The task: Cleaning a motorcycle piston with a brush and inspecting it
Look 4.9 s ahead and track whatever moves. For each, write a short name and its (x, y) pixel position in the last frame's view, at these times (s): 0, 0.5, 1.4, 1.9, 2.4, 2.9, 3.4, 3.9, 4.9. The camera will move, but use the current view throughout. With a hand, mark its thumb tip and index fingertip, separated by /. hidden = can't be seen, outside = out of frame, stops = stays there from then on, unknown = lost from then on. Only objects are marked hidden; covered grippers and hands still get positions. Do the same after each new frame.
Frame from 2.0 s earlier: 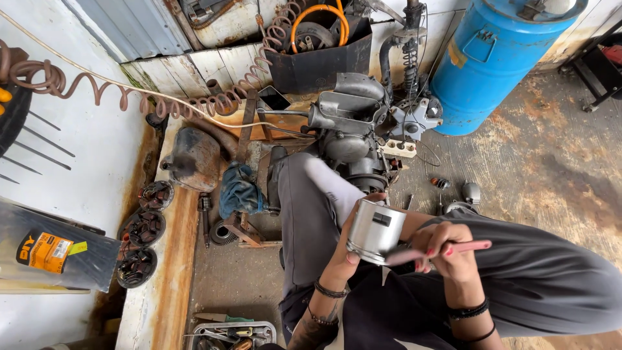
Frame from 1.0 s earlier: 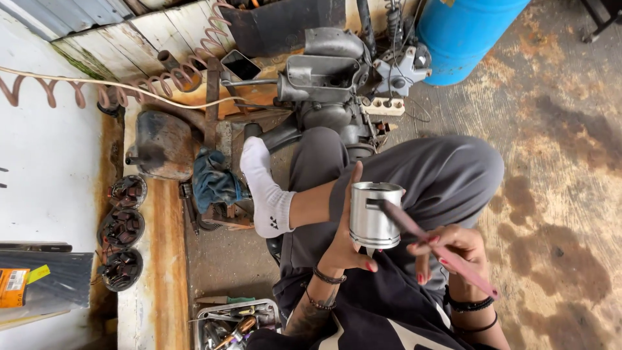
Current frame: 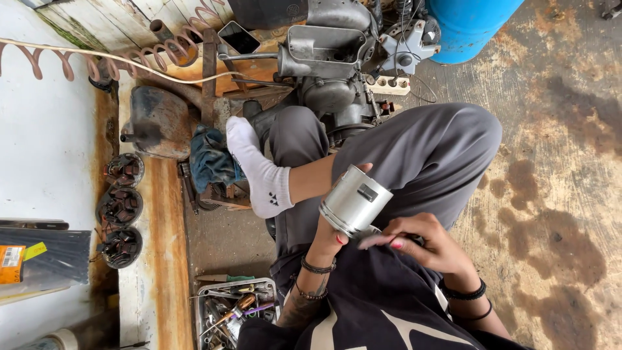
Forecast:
pink toothbrush with dark bristles: (386, 238) (389, 234) (389, 237) (403, 215) (396, 230) (389, 235) (402, 222) (401, 219) (389, 235)
right hand: (391, 240)/(381, 243) (395, 235)/(389, 241) (392, 241)/(386, 244) (408, 223)/(400, 229) (400, 233)/(390, 240) (396, 238)/(394, 232) (410, 227)/(407, 225) (408, 225)/(406, 223) (395, 236)/(397, 234)

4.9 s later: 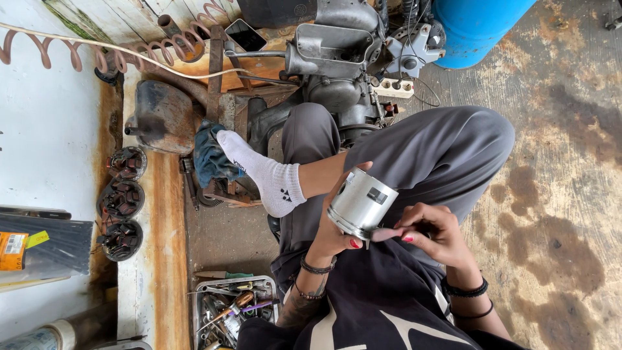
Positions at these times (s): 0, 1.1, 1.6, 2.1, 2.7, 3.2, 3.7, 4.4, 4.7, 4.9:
silver metal piston: (363, 203) (365, 203) (354, 194) (358, 199) (351, 191) (353, 195) (344, 195) (355, 194) (361, 191) (360, 192)
pink toothbrush with dark bristles: (393, 232) (400, 227) (398, 198) (388, 228) (393, 204) (405, 197) (398, 205) (377, 231) (385, 228) (406, 208)
left hand: (361, 250)/(364, 164) (365, 247)/(365, 165) (366, 237)/(353, 160) (363, 244)/(357, 164) (361, 231)/(342, 153) (364, 238)/(337, 161) (309, 244)/(349, 162) (305, 199)/(335, 154) (352, 236)/(351, 158) (356, 235)/(344, 157)
right hand: (399, 234)/(400, 231) (408, 232)/(407, 227) (404, 207)/(405, 209) (389, 231)/(392, 229) (398, 212)/(394, 215) (415, 207)/(411, 196) (409, 219)/(403, 202) (380, 234)/(377, 223) (386, 230)/(389, 224) (410, 216)/(408, 213)

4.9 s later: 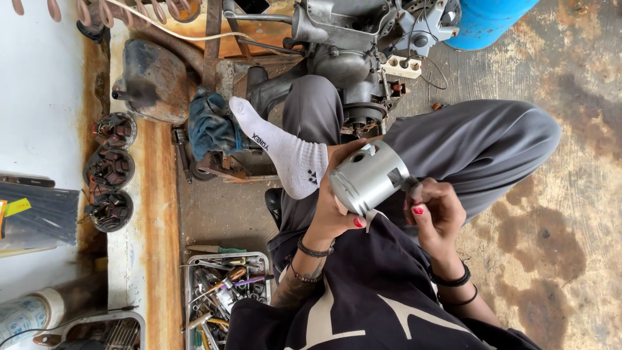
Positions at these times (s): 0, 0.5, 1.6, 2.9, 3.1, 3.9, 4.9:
silver metal piston: (369, 177) (369, 188) (368, 198) (365, 207) (367, 208) (367, 209) (353, 197)
pink toothbrush with dark bristles: (414, 195) (412, 201) (387, 233) (381, 246) (421, 215) (428, 181) (391, 214)
left hand: (363, 221)/(353, 138) (384, 250)/(373, 147) (374, 257)/(371, 157) (365, 267)/(376, 165) (370, 272)/(375, 169) (378, 264)/(371, 165) (326, 199)/(352, 153)
right hand: (418, 203)/(415, 200) (422, 207)/(398, 212) (397, 233)/(383, 238) (391, 244)/(378, 249) (429, 217)/(405, 226) (432, 197)/(423, 191) (401, 217)/(392, 216)

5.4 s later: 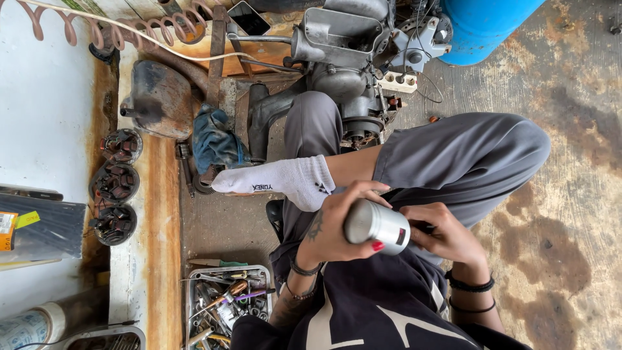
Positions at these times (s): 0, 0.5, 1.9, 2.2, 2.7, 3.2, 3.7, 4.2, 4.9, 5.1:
silver metal piston: (377, 227) (361, 221) (362, 221) (354, 217) (363, 215) (367, 211) (404, 196) (412, 183) (327, 173) (322, 171)
pink toothbrush with dark bristles: hidden hidden (398, 222) (410, 235) (405, 225) (405, 224) (417, 225) (427, 226) (409, 198) (421, 180)
left hand: (385, 249)/(388, 185) (357, 230)/(363, 175) (355, 232)/(366, 193) (346, 233)/(356, 186) (372, 239)/(360, 180) (367, 232)/(351, 173) (351, 234)/(355, 160) (285, 239)/(305, 144) (319, 180)/(312, 140) (300, 183)/(326, 123)
right hand: (398, 229)/(395, 235) (390, 232)/(388, 231) (385, 229)/(392, 242) (414, 226)/(413, 243) (409, 223)/(405, 232) (407, 223)/(403, 229) (421, 215)/(423, 222) (427, 202)/(427, 209) (419, 202)/(407, 201) (427, 187)/(427, 172)

